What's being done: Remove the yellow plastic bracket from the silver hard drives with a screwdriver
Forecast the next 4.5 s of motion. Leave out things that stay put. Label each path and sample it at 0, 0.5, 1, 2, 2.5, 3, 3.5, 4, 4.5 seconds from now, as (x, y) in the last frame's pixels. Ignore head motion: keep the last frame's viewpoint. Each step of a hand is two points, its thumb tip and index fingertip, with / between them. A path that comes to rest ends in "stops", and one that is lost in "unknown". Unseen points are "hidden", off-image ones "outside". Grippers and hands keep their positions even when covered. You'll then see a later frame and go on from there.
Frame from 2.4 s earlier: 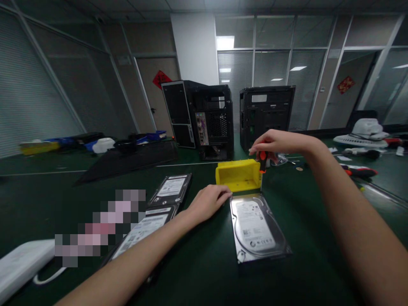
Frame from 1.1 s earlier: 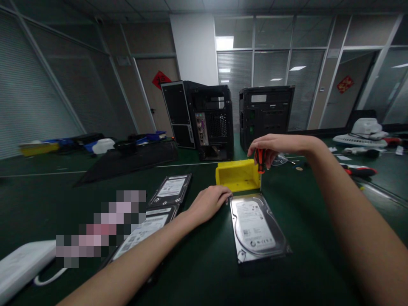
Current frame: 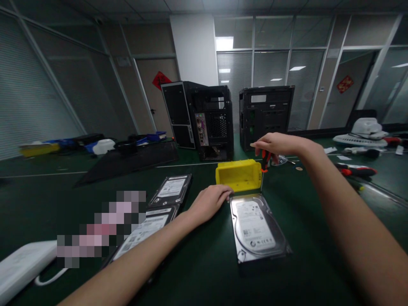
left hand: (230, 193)/(235, 195) (229, 192)/(235, 192) (229, 192)/(233, 192) (227, 191)/(231, 197) (228, 191)/(229, 199) (231, 194)/(228, 200) (228, 185)/(231, 193) (231, 187)/(233, 192) (230, 182)/(230, 196)

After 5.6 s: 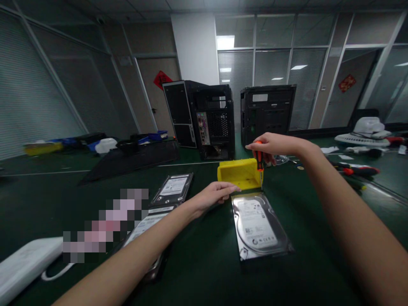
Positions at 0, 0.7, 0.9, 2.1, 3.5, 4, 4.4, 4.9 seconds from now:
left hand: (236, 189)/(241, 192) (237, 190)/(238, 191) (236, 189)/(234, 190) (233, 191)/(231, 190) (232, 184)/(234, 189) (234, 190)/(237, 193) stops
right hand: (247, 149)/(259, 158) (247, 148)/(258, 157) (249, 149)/(259, 158) (246, 143)/(254, 152) (250, 151)/(257, 153) (254, 152)/(256, 153) (255, 152)/(248, 145) (258, 148)/(254, 150)

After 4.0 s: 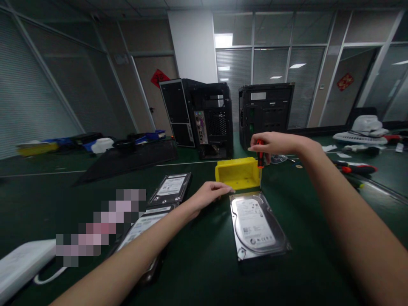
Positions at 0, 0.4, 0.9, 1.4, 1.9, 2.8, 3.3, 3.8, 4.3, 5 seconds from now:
right hand: (252, 151)/(254, 152) (253, 151)/(246, 144) (256, 147)/(252, 149) (250, 147)/(254, 153) (249, 152)/(261, 156) (246, 151)/(258, 156) (252, 147)/(256, 154) (255, 146)/(256, 152) (247, 148)/(257, 156) (251, 152)/(254, 157)

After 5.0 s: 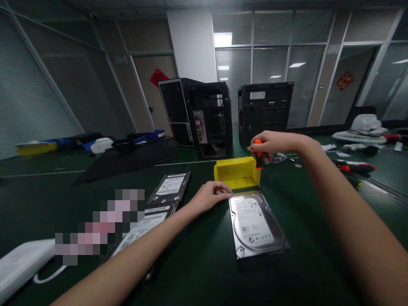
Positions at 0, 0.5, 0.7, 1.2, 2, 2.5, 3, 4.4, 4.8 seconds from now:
left hand: (231, 195)/(232, 194) (228, 192)/(230, 192) (228, 191)/(232, 188) (229, 192)/(236, 191) (224, 194)/(231, 190) (223, 196)/(228, 192) (220, 195)/(224, 190) (228, 194)/(234, 184) (229, 194)/(235, 184)

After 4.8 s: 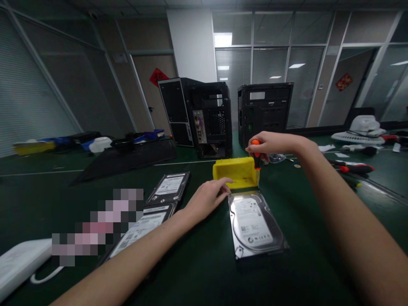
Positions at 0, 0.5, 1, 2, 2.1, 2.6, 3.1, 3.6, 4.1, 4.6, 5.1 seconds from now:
left hand: (228, 194)/(234, 184) (227, 196)/(233, 186) (229, 190)/(229, 187) (231, 193)/(229, 202) stops

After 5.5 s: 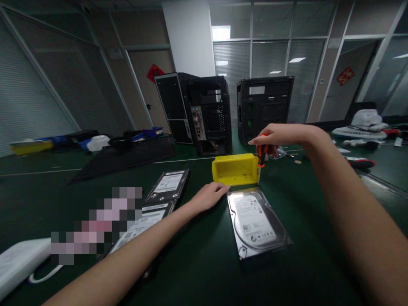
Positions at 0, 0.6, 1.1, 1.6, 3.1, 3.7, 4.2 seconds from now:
orange and black screwdriver: (261, 162) (260, 161) (259, 160) (257, 160) (229, 166) stops
right hand: (249, 144)/(259, 153) (254, 137)/(260, 151) (247, 140)/(256, 151) (242, 142)/(254, 152) (225, 149)/(227, 155) (226, 148)/(228, 154) (222, 151)/(223, 155)

